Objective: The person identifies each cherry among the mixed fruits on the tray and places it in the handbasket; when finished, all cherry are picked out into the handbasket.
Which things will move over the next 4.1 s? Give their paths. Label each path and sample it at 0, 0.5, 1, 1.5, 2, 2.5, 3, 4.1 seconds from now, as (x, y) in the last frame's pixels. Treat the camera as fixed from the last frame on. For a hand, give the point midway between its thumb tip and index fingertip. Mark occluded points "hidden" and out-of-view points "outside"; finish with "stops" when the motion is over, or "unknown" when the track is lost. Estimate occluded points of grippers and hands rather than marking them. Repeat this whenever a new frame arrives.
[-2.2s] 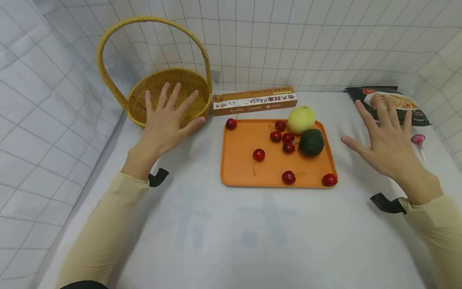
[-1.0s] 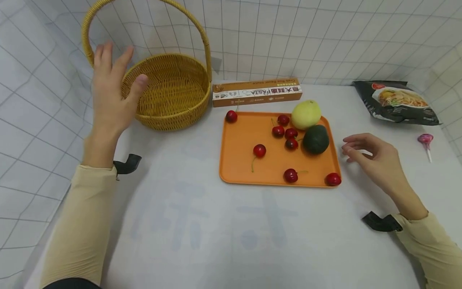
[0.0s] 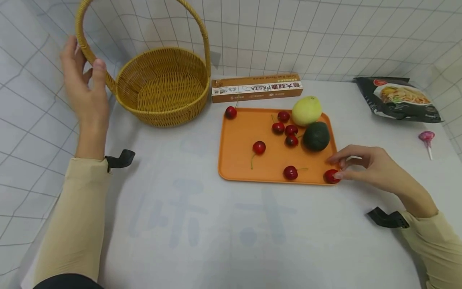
yellow wicker handbasket: (163, 86) (164, 86) (163, 86) (164, 91) (166, 99) (167, 105) stops
red cherry: (331, 177) (332, 173) (333, 172) (332, 171) (322, 170) (300, 159) (252, 125) (149, 110)
left hand: (82, 47) (113, 78) (115, 85) (114, 90) (115, 98) (114, 108) (116, 112) (117, 112)
right hand: (327, 169) (324, 174) (323, 173) (323, 172) (313, 171) (291, 161) (242, 126) (211, 102)

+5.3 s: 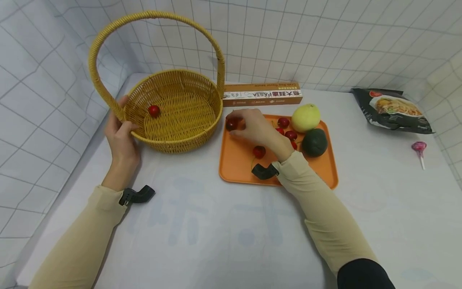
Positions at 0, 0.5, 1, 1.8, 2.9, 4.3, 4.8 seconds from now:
red cherry: (231, 124) (231, 126) (235, 113) (217, 115) (165, 108) stops
right hand: (221, 126) (222, 127) (224, 114) (207, 114) (213, 113) (248, 143) (248, 149)

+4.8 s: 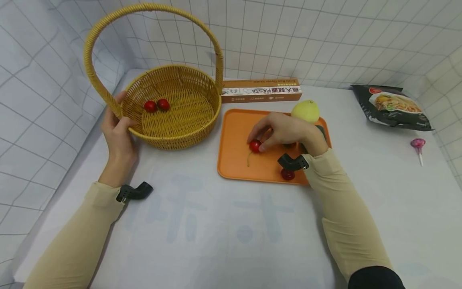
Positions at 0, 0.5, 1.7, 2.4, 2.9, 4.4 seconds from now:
red cherry: (255, 146) (250, 145) (239, 111) (203, 121) stops
red cherry: (278, 130) (278, 130) (278, 130) hidden hidden (250, 144)
right hand: (246, 146) (242, 144) (230, 113) (204, 110) (237, 122) (244, 146)

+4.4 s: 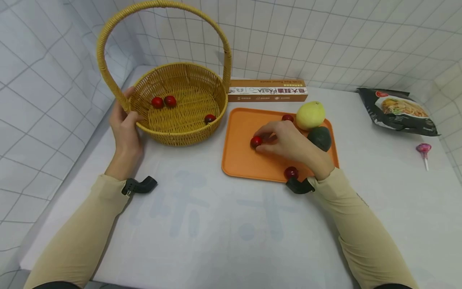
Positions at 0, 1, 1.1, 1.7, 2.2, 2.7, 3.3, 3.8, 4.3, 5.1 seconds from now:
red cherry: (256, 142) (252, 122) (243, 117) (206, 102) (168, 110) stops
red cherry: (287, 118) (287, 118) (287, 118) (287, 118) hidden hidden hidden (286, 117) (287, 118) (267, 125)
right hand: (249, 145) (242, 125) (235, 120) (200, 104) (224, 95) (255, 107) (272, 109) (275, 116) (276, 118) (256, 126)

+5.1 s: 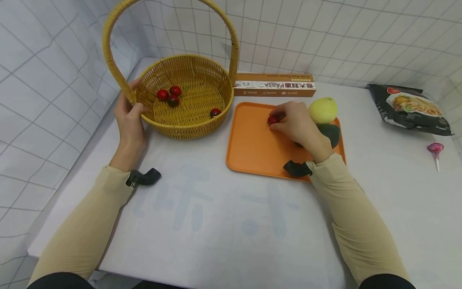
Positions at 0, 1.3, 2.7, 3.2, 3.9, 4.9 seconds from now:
red cherry: (273, 120) (216, 94) (189, 79) stops
red cherry: (303, 132) (303, 132) (303, 132) (303, 132) (299, 131) (276, 132)
right hand: (262, 121) (207, 95) (276, 115) (287, 123) (287, 127) (266, 132)

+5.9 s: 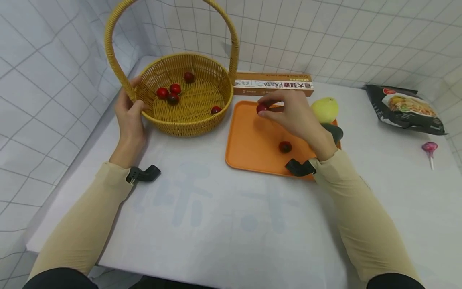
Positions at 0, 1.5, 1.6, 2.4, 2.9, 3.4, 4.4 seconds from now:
red cherry: (262, 108) (221, 99) stops
red cherry: (285, 147) (285, 147) (285, 147) (284, 146) (278, 145) (270, 145) (251, 105)
right hand: (251, 110) (245, 105) (252, 110) (274, 140) (267, 145) (261, 148) (241, 109)

